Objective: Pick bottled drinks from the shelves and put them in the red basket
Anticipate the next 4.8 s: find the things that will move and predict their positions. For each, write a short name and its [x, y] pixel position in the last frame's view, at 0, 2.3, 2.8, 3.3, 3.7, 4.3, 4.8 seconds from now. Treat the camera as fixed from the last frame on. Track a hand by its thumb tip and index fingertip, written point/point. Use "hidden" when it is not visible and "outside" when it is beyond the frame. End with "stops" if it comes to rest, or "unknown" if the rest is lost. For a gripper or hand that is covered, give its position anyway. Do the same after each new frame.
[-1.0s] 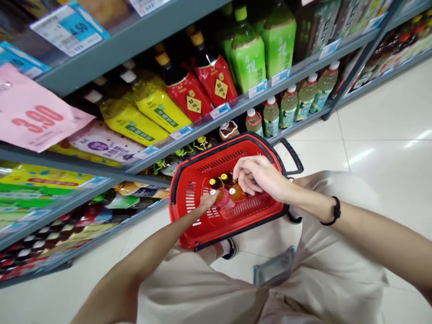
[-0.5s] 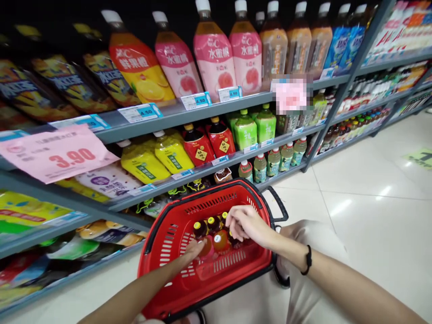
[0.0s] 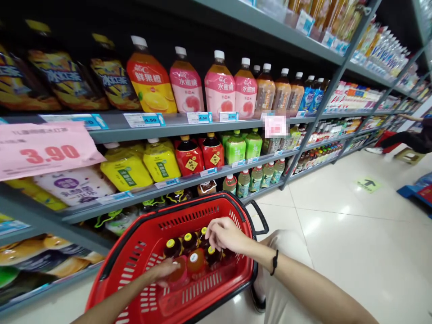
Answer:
large amber tea bottle with orange label and white cap: [265, 93] [266, 96] [268, 91] [255, 97] [132, 262] [158, 253] [164, 271]
left hand: [177, 264]/[174, 269] [135, 237]/[128, 245] [137, 236]/[127, 244] [139, 225]/[132, 224] [142, 255]/[175, 208] [126, 258]/[157, 232] [151, 241]/[162, 227]
right hand: [212, 230]/[206, 238] [275, 68]/[274, 72] [286, 58]/[277, 67] [281, 50]/[275, 62] [154, 188]/[161, 209] [174, 214]/[154, 238] [174, 238]/[163, 256]

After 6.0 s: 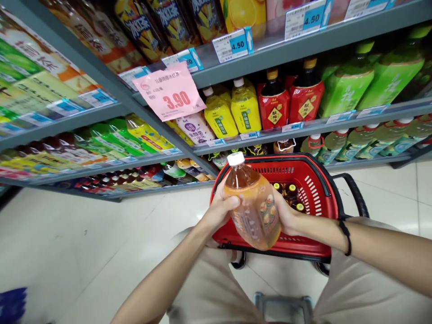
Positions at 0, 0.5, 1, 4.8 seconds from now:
large amber tea bottle with orange label and white cap: [252, 204] [253, 221] [254, 227] [255, 229]
left hand: [240, 201]/[247, 171] [238, 196]/[256, 191] [243, 214]/[262, 202] [246, 216]/[263, 205]
right hand: [256, 182]/[239, 197] [262, 203]/[247, 213] [262, 208]/[254, 211] unknown

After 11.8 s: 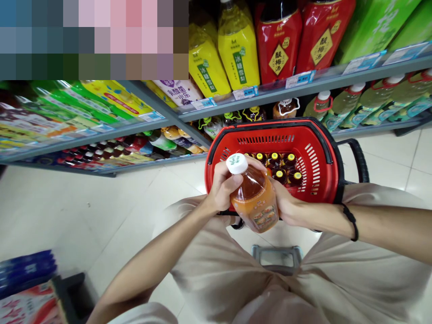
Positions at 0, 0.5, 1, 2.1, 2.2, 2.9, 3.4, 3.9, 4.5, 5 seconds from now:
large amber tea bottle with orange label and white cap: [254, 195] [254, 196] [254, 195] [241, 171] [241, 173] [239, 174] [243, 175] [242, 178] [235, 179] [237, 177]
left hand: [242, 179]/[259, 175] [241, 178]/[260, 173] [242, 173]/[261, 170] [200, 133]/[217, 146] [197, 134]/[216, 149] [195, 133]/[214, 151] [208, 131]/[227, 149] [206, 134]/[225, 151] [203, 135]/[221, 148] [208, 135]/[222, 148]

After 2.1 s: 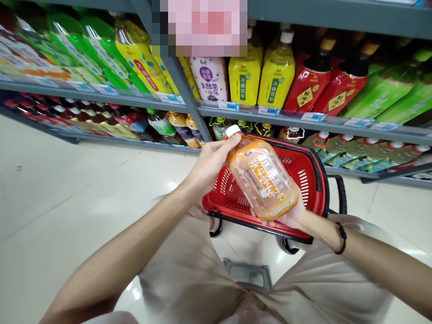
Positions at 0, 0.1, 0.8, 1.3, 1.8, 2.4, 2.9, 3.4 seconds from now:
large amber tea bottle with orange label and white cap: [263, 176] [262, 178] [259, 178] [260, 181] [256, 183] [250, 182] stops
left hand: [247, 134]/[247, 149] [248, 134]/[248, 151] [243, 132]/[245, 152] [250, 134]/[253, 153] [243, 136]/[249, 155] [242, 136]/[247, 152] stops
right hand: [285, 177]/[254, 195] [285, 178]/[253, 199] [281, 176]/[250, 202] [282, 185]/[252, 203] [277, 183]/[248, 201] [273, 185]/[245, 195] [271, 184]/[247, 193] [270, 180]/[252, 190]

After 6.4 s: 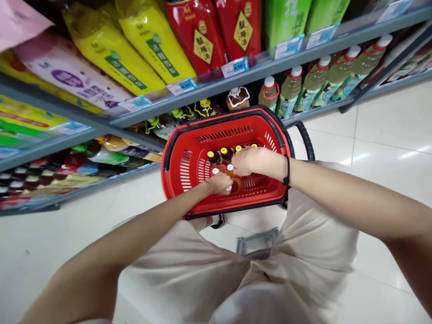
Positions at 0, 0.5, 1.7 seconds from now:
left hand: [227, 190]/[229, 184] [229, 187]/[220, 187] [230, 186]/[219, 192]

